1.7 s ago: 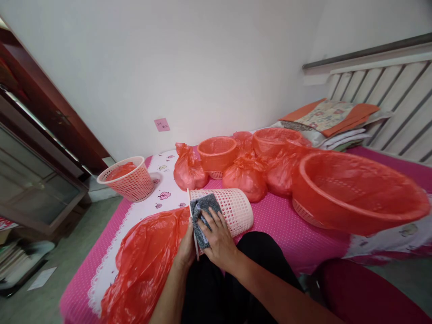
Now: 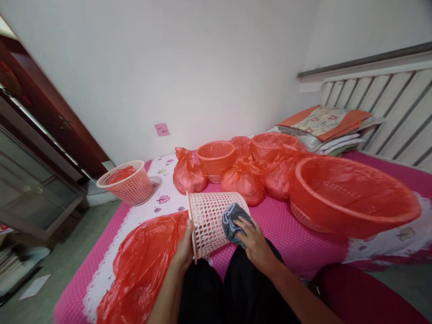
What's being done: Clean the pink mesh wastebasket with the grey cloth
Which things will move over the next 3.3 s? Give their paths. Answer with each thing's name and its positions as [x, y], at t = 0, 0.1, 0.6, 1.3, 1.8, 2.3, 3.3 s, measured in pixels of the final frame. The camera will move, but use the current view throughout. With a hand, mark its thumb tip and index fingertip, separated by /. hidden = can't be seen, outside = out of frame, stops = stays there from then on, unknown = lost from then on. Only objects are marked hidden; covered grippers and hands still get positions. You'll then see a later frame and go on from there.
grey cloth: [235, 222] [238, 220] [247, 214] [260, 216] [264, 210] [253, 212] [226, 203]
left hand: [191, 219]/[207, 217] [191, 219]/[208, 217] [191, 218]/[208, 217] [212, 228]/[210, 227] [212, 232]/[211, 232] unknown
right hand: [246, 238]/[233, 237] [250, 236]/[236, 233] [258, 228]/[243, 220] [265, 227]/[255, 220] [267, 211]/[269, 203] [251, 214]/[253, 205] [226, 215]/[222, 201]

